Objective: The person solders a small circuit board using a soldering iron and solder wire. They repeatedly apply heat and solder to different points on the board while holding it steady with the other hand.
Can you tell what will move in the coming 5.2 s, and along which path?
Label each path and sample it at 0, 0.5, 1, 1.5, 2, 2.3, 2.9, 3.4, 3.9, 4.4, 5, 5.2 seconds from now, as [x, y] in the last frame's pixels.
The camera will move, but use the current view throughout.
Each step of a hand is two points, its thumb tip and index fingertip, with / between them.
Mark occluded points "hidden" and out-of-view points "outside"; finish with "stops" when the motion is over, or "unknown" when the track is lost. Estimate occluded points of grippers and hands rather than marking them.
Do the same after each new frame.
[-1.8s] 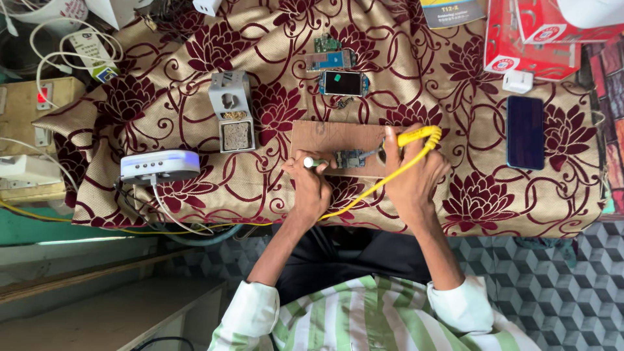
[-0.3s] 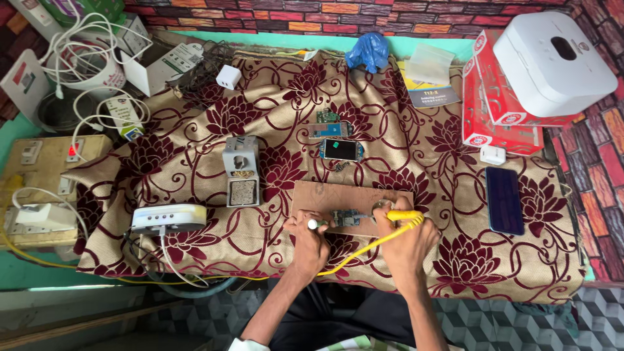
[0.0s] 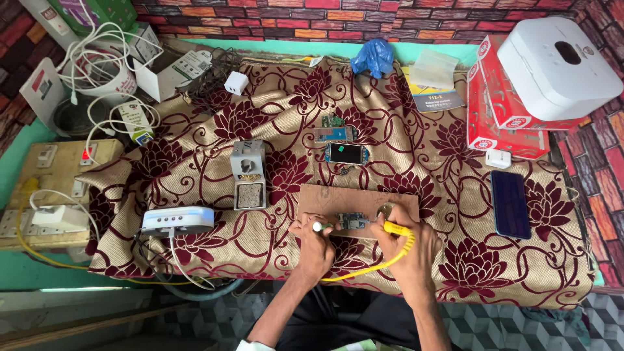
yellow soldering iron: [388, 226] [440, 240] [443, 252] [428, 247] [426, 253] [426, 251] [413, 245] [412, 247] [407, 241] [403, 234] [393, 207] [372, 195]
left hand: [322, 233]/[325, 224] [317, 226]/[320, 222] [318, 222]/[319, 217] [319, 223]/[319, 219] [318, 225]/[320, 218] [319, 223]/[321, 218] [320, 222]/[320, 216] [319, 221]/[321, 217] [318, 221]/[320, 218] [319, 232]/[321, 216] stops
right hand: [379, 216]/[392, 228] [460, 247]/[452, 246] [461, 257]/[452, 254] [440, 249]/[434, 250] [445, 252]/[436, 257] [453, 250]/[433, 255] [437, 244]/[420, 248] [435, 244]/[420, 250] [424, 236]/[415, 244] [418, 227]/[413, 237] [383, 201]/[391, 212] [358, 199]/[371, 197]

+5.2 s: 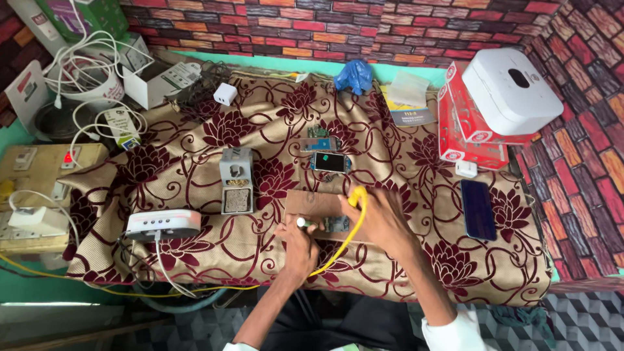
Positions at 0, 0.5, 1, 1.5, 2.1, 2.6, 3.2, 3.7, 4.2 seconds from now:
yellow soldering iron: [354, 200] [362, 206] [425, 240] [424, 243] [416, 240] [414, 240] [415, 243] [421, 241] [394, 253]
left hand: [308, 239]/[313, 224] [306, 240]/[309, 225] [304, 234]/[305, 223] [301, 229]/[304, 221] [306, 233]/[308, 218] [306, 229]/[308, 220] stops
right hand: [341, 203]/[353, 202] [348, 209]/[361, 206] [454, 242]/[435, 242] [448, 253]/[433, 245] [438, 244]/[428, 240] [437, 245]/[426, 245] [443, 243]/[426, 242] [453, 245]/[434, 243] [421, 250]/[406, 253]

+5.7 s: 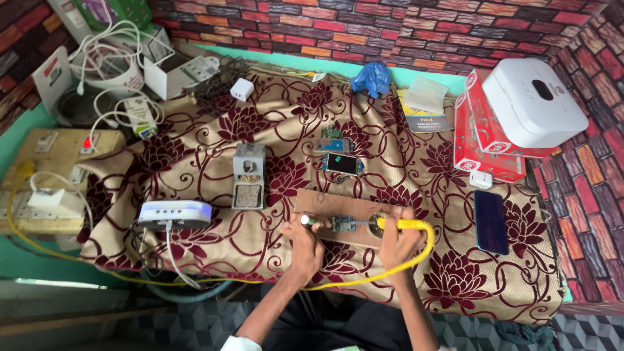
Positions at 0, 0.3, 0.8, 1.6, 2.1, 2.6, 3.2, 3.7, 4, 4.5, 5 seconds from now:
yellow soldering iron: [383, 223] [379, 204] [381, 224] [385, 235] [378, 230] [379, 212] [372, 199] [375, 216] [376, 221] [378, 231] [438, 264]
green screwdriver with white cap: [310, 220] [311, 222] [310, 220] [311, 223] [312, 223] [313, 223] [314, 227] [315, 225] [311, 223] [313, 225] [314, 233]
right hand: [394, 215]/[394, 228] [377, 189]/[382, 202] [386, 211]/[388, 229] [399, 222]/[398, 242] [388, 219]/[389, 231] [368, 204]/[376, 216] [367, 187]/[374, 199] [368, 206]/[379, 217] [372, 206]/[379, 222] [368, 222]/[380, 236] [465, 277]/[448, 270]

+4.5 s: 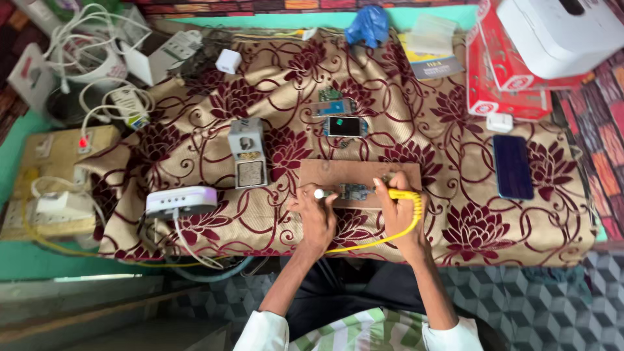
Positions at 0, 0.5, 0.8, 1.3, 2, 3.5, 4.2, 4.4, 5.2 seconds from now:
yellow soldering iron: [390, 193] [459, 219] [473, 216] [479, 223] [482, 226] [545, 257] [496, 249] [481, 247] [477, 256]
green screwdriver with white cap: [324, 194] [326, 201] [351, 201] [327, 207] [327, 190] [342, 205] [323, 191] [328, 191] [323, 191]
left hand: [330, 198]/[322, 192] [329, 199]/[324, 192] [350, 206]/[350, 200] [328, 215]/[320, 200] [324, 200]/[321, 181] [333, 204]/[338, 197] [322, 193]/[325, 188] [326, 195]/[322, 187] [321, 196]/[323, 192]
right hand: [379, 184]/[393, 197] [489, 230]/[471, 223] [499, 231]/[484, 215] [507, 241]/[489, 225] [518, 236]/[483, 225] [583, 283]/[559, 266] [540, 261]/[509, 249] [520, 252]/[492, 245] [514, 256]/[487, 253]

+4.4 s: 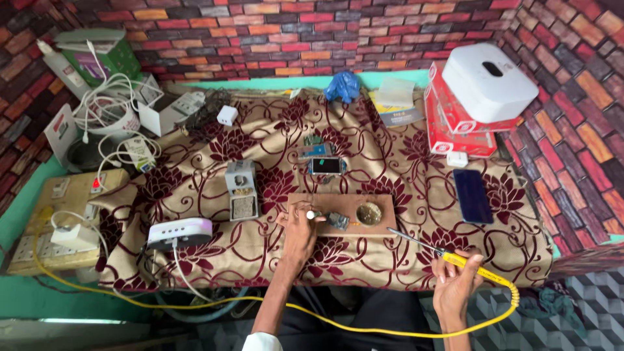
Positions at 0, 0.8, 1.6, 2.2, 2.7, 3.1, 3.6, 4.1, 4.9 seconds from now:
yellow soldering iron: [449, 257] [445, 265] [451, 258] [416, 228] [416, 231] [398, 238] [394, 238] [396, 239] [405, 240]
green screwdriver with white cap: [315, 214] [310, 213] [313, 215] [300, 216] [298, 218] [299, 216] [296, 219] [298, 218] [292, 232]
small blue circuit board: [337, 220] [334, 220] [337, 215] [330, 218] [330, 218] [330, 218] [330, 218] [330, 218] [322, 215]
left hand: [313, 218]/[310, 210] [308, 218]/[310, 214] [311, 220]/[315, 215] [301, 219]/[300, 214] [304, 216]/[301, 212] [304, 217]/[304, 215] [305, 218]/[308, 217] [305, 221]/[311, 219] [299, 230]/[296, 227]
right hand: [479, 258]/[458, 256] [474, 262]/[454, 262] [486, 260]/[460, 257] [428, 225]/[422, 228] [439, 233]/[426, 233] [423, 233]/[406, 238] [415, 233]/[401, 237] [417, 235]/[401, 239] [422, 229]/[409, 243]

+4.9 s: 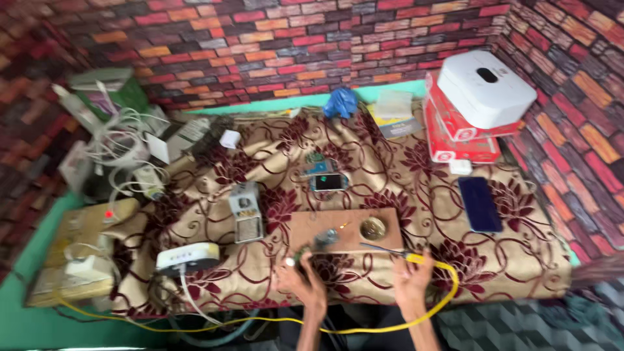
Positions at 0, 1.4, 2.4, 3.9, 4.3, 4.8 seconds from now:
yellow soldering iron: [411, 257] [419, 263] [416, 250] [392, 250] [387, 246] [380, 250]
green screwdriver with white cap: [296, 257] [319, 251] [284, 239] [312, 247] [316, 245] [315, 243]
small blue circuit board: [326, 238] [344, 240] [318, 223] [334, 238] stops
left hand: [303, 255]/[301, 251] [329, 249]/[332, 245] [291, 238]/[299, 235] [313, 246]/[318, 241] stops
right hand: [428, 246]/[416, 261] [433, 250]/[421, 254] [437, 240]/[421, 247] [414, 252]/[401, 250] [408, 246]/[397, 248] [397, 249]/[391, 250]

